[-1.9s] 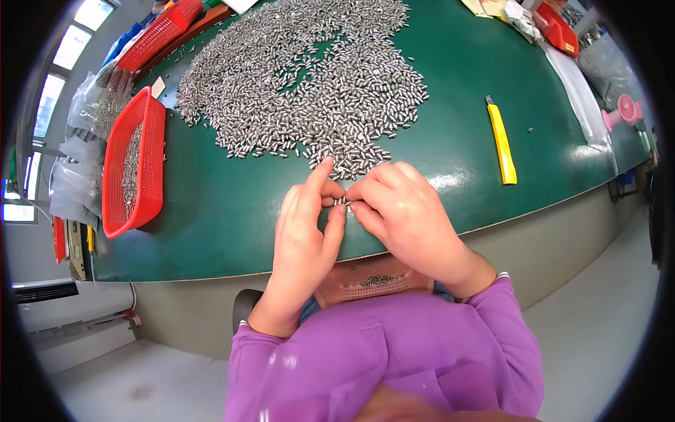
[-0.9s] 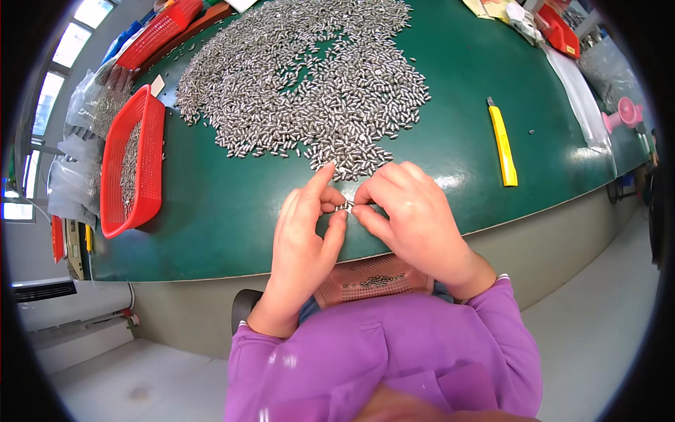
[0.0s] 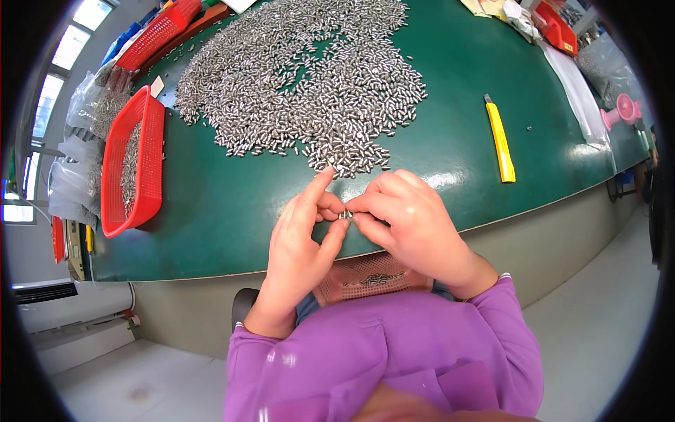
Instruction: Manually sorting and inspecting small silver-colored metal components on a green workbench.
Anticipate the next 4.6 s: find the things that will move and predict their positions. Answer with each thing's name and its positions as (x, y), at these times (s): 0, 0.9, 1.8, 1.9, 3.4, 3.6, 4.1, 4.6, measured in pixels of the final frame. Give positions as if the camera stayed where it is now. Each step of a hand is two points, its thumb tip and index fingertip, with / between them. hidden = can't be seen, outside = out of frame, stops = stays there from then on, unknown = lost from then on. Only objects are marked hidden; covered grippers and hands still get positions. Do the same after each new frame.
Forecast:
small bunch of silver metal pins: hidden hidden hidden hidden hidden (351, 178) (355, 194) (355, 199)
left hand: (339, 221)/(333, 169) (339, 223)/(332, 171) (338, 223)/(331, 168) (338, 224)/(333, 169) (339, 209)/(325, 155) (342, 196)/(332, 143) (344, 208)/(343, 156) (346, 208)/(351, 159)
right hand: (362, 219)/(358, 207) (360, 221)/(366, 213) (364, 219)/(365, 211) (364, 219)/(365, 210) (388, 198)/(380, 182) (371, 190)/(366, 177) (372, 199)/(371, 190) (373, 206)/(377, 199)

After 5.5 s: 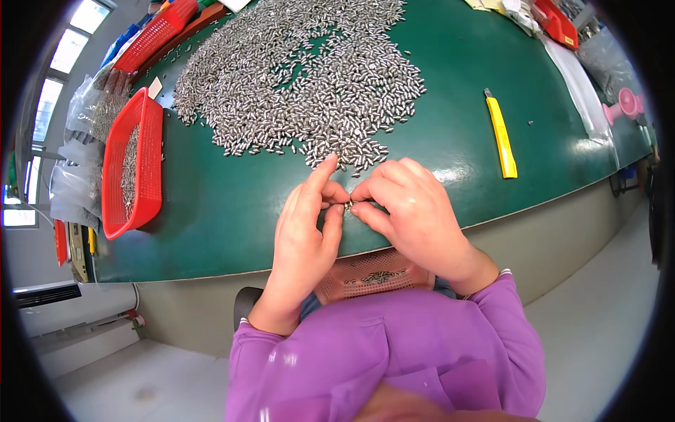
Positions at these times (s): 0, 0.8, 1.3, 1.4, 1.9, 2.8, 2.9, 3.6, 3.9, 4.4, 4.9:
small bunch of silver metal pins: (347, 206) (347, 203) (349, 206) (349, 206) (345, 206) (345, 210) (345, 210) (339, 207) (344, 209) (344, 207) (355, 225)
left hand: (337, 206)/(334, 155) (335, 212)/(327, 162) (326, 213)/(326, 159) (326, 213)/(327, 159) (329, 209)/(314, 156) (335, 215)/(325, 158) (334, 215)/(324, 157) (335, 214)/(321, 156) (332, 216)/(320, 156) (323, 212)/(316, 158) (336, 225)/(337, 175)
right hand: (360, 208)/(366, 198) (365, 209)/(370, 201) (362, 209)/(370, 201) (362, 209)/(369, 201) (364, 207)/(368, 200) (356, 211)/(361, 202) (355, 211)/(361, 202) (356, 210)/(359, 201) (358, 211)/(355, 200) (364, 205)/(360, 195) (372, 225)/(368, 218)

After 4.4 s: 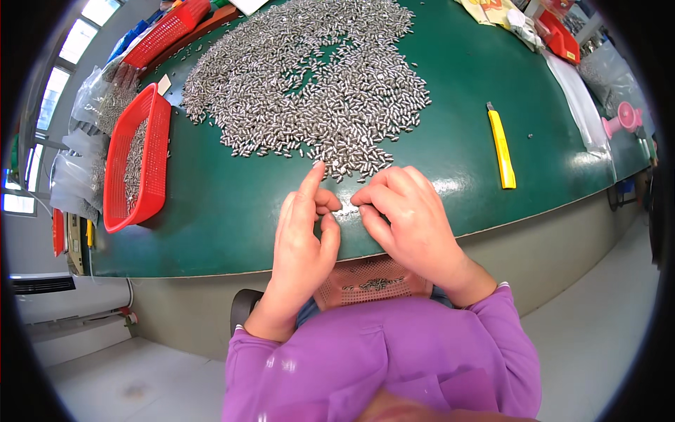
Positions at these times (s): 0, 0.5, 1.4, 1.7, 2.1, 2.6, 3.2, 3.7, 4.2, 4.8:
small bunch of silver metal pins: (347, 212) (357, 230) hidden hidden hidden hidden hidden hidden hidden hidden
left hand: (326, 217)/(322, 163) (338, 231)/(343, 181) (346, 201)/(337, 149) (344, 198)/(325, 146) (273, 154)/(232, 128) (341, 190)/(298, 120) (360, 206)/(316, 130) (324, 237)/(303, 188) (344, 231)/(329, 177) (343, 230)/(337, 181)
right hand: (367, 211)/(364, 201) (374, 231)/(371, 224) (378, 195)/(369, 177) (379, 187)/(372, 160) (401, 157)/(411, 99) (356, 185)/(347, 111) (386, 182)/(381, 130) (389, 209)/(389, 198) (373, 218)/(377, 208) (369, 225)/(376, 216)

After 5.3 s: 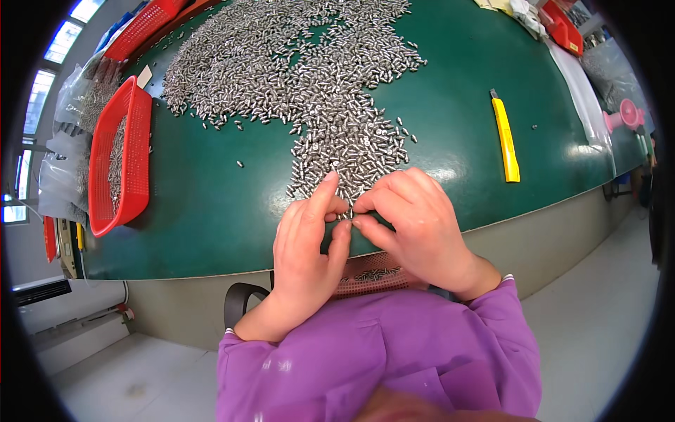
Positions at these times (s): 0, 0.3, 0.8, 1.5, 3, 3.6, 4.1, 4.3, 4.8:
left hand: (341, 223)/(333, 171) (340, 232)/(335, 177) (337, 232)/(320, 174) (333, 231)/(306, 171) (327, 233)/(322, 175) (332, 220)/(324, 165) stops
right hand: (364, 220)/(367, 210) (367, 224)/(368, 217) (366, 224)/(368, 217) (363, 222)/(365, 213) (369, 223)/(361, 218) (365, 214)/(360, 200) (365, 215)/(359, 207) (367, 215)/(362, 210) (367, 213)/(352, 203)

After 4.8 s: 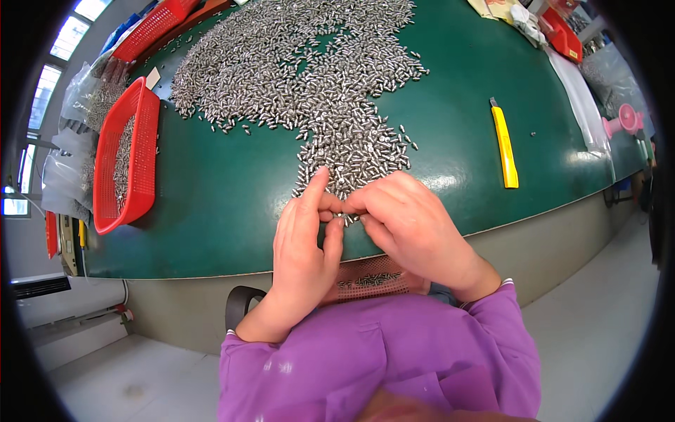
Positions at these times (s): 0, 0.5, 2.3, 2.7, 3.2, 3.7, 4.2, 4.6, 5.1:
small bunch of silver metal pins: (348, 217) (348, 218) (343, 223) stops
left hand: (334, 221)/(325, 167) (333, 219)/(327, 169) (330, 233)/(317, 176) (332, 232)/(311, 173) (321, 230)/(301, 172) (327, 231)/(311, 175) (333, 231)/(315, 169) (334, 235)/(317, 173) (335, 232)/(324, 176)
right hand: (369, 218)/(355, 208) (368, 216)/(353, 203) (361, 232)/(348, 201) (359, 234)/(347, 197) (369, 221)/(362, 202) (366, 224)/(360, 208) (356, 229)/(360, 223) stops

